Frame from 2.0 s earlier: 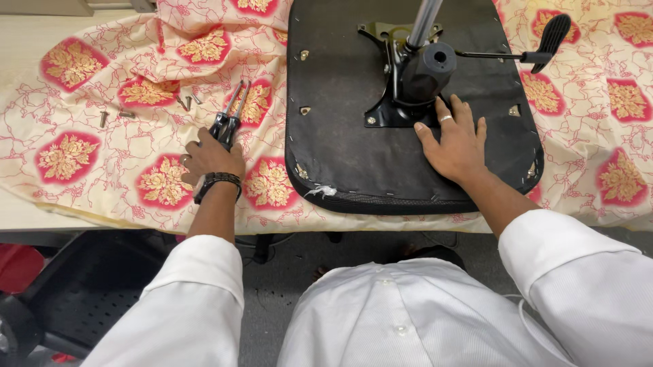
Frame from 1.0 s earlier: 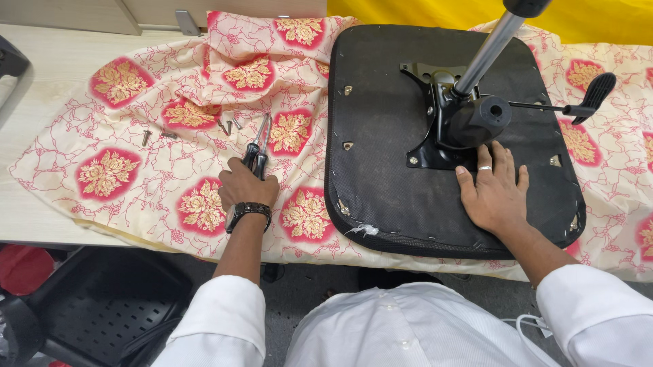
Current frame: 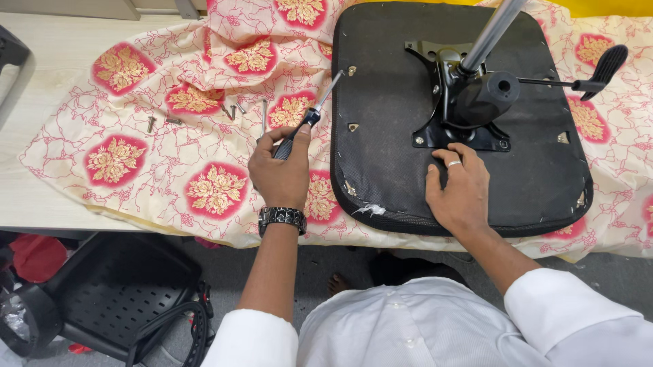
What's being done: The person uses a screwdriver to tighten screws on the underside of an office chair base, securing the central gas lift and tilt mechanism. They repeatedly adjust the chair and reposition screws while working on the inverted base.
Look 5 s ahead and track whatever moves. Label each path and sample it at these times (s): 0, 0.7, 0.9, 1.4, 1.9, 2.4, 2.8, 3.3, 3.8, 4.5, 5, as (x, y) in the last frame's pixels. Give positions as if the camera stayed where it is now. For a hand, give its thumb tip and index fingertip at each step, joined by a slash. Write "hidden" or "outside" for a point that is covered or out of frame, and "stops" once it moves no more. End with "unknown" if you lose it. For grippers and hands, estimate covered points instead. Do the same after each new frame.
black-handled screwdriver: (305, 124) (462, 179) (517, 180) (497, 171) (405, 128) (357, 107) (354, 99) (367, 97) (368, 92) (363, 88) (365, 85)
left hand: (305, 130)/(294, 136) (459, 176)/(443, 181) (529, 181)/(507, 178) (487, 150)/(479, 168) (375, 113)/(371, 119) (354, 92)/(340, 91) (335, 81)/(330, 86) (352, 84)/(341, 93) (351, 74)/(340, 86) (333, 72)/(333, 77) (326, 79)/(328, 58)
right hand: (433, 172)/(442, 152) (498, 180)/(503, 159) (537, 187)/(538, 167) (549, 186)/(546, 177) (478, 131)/(469, 136) (408, 114)/(395, 122) (403, 95)/(394, 100) (400, 91)/(392, 96) (401, 89)/(392, 96) (402, 86)/(393, 94) (404, 85)/(397, 92)

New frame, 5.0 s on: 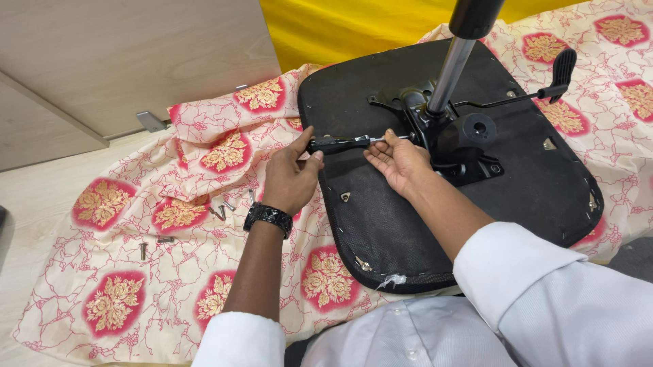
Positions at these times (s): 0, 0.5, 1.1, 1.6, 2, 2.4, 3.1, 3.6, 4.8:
black-handled screwdriver: (353, 143) (352, 143) (357, 138) (361, 136) (363, 136) (367, 136) (366, 136) (361, 126) (362, 116)
black chair base with gas lift column: (476, 17) (476, 17) (476, 17) (476, 17) (476, 17) (476, 17) (490, 4) outside outside
left hand: (317, 152)/(311, 129) (313, 136)/(312, 148) (324, 124)/(312, 140) (330, 138)/(320, 121) (336, 119)/(325, 141) (338, 118)/(329, 139) (336, 118)/(326, 139) (331, 103)/(323, 125) (325, 91)/(324, 118)
right hand: (389, 130)/(385, 139) (391, 131)/(384, 137) (398, 128)/(383, 136) (393, 127)/(385, 136) (400, 130)/(390, 138) (443, 89)/(451, 94) (450, 27)/(481, 16) (446, 21)/(493, 9) (391, 134)/(379, 148)

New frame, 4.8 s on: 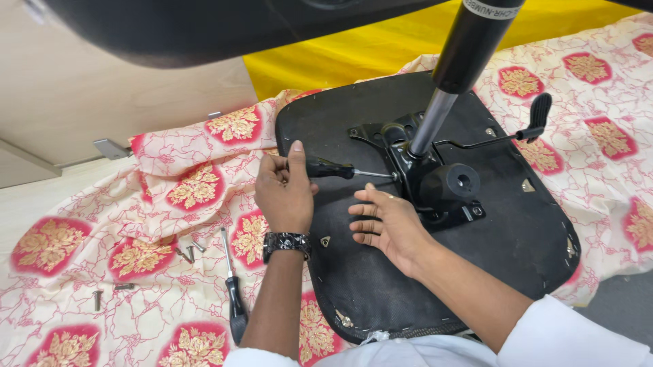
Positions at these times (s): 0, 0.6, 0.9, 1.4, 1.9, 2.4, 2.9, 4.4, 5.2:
black-handled screwdriver: (338, 170) (336, 190) (337, 190) (335, 190) (336, 191) (336, 188) (337, 193) (339, 208) (342, 203)
left hand: (297, 146)/(297, 172) (297, 184)/(298, 202) (300, 183)/(300, 186) (302, 195)/(298, 203) (302, 198)/(299, 194) (304, 188)/(297, 189) (309, 197)/(301, 197) (312, 225)/(312, 231) (321, 213)/(309, 205)
right hand: (368, 187)/(357, 199) (378, 181)/(367, 185) (374, 179)/(365, 182) (374, 177)/(366, 183) (377, 175)/(367, 185) (373, 176)/(364, 186) (373, 178)/(366, 189) (371, 182)/(365, 192) (371, 180)/(369, 198)

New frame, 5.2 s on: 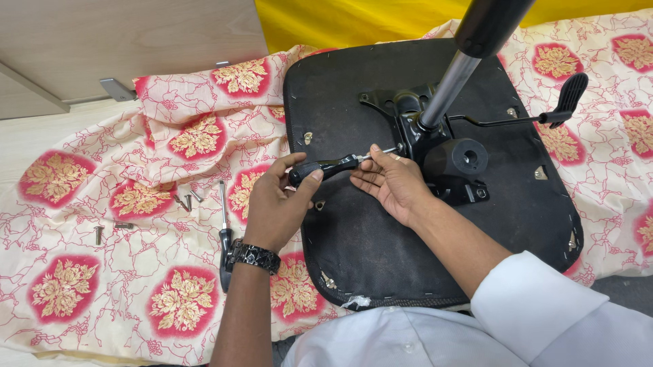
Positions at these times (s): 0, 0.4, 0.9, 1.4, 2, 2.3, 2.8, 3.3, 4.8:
left hand: (315, 171)/(306, 162) (313, 163)/(306, 198) (307, 178)/(305, 175) (312, 188)/(305, 170) (312, 178)/(300, 157) (311, 173)/(300, 195) (318, 185)/(311, 165) (316, 178)/(307, 159) (315, 161)/(311, 173)

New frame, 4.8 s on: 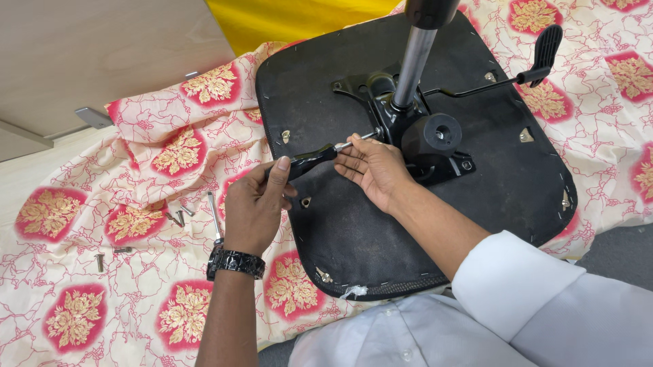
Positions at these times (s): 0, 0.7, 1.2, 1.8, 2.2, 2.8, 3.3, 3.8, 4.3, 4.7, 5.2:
black-handled screwdriver: (319, 156) (322, 155) (322, 155) (323, 151) (322, 149) (325, 144) (321, 143) (322, 159) (321, 162) (317, 148) (313, 136)
left hand: (287, 161)/(289, 173) (291, 156)/(292, 189) (296, 166)/(289, 187) (292, 169)/(287, 158) (288, 152)/(286, 169) (292, 140)/(292, 171) (291, 152)/(279, 131) (298, 157)/(285, 157) (295, 152)/(292, 169) (298, 153)/(280, 154) (283, 122)/(280, 137)

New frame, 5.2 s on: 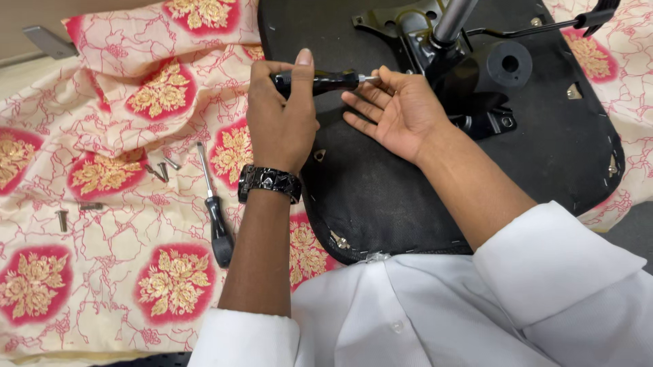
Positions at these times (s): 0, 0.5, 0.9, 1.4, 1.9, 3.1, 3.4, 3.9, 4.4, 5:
black-handled screwdriver: (337, 80) (338, 74) (335, 78) (336, 96) (332, 107) (353, 70) (368, 70) (360, 81) (357, 79) (346, 85)
left hand: (307, 57)/(298, 79) (302, 52)/(298, 60) (299, 60)/(295, 66) (306, 91)/(295, 93) (302, 103)/(296, 109) (325, 41)/(298, 26) (359, 34)/(351, 45) (347, 42)/(326, 93) (336, 46)/(315, 100) (328, 89)/(306, 64)
right hand: (382, 66)/(373, 78) (383, 59)/(365, 81) (380, 58)/(363, 76) (378, 68)/(362, 82) (367, 81)/(347, 91) (401, 67)/(380, 75) (404, 69)/(369, 85) (400, 74)/(379, 89) (406, 67)/(377, 88) (396, 77)/(384, 85)

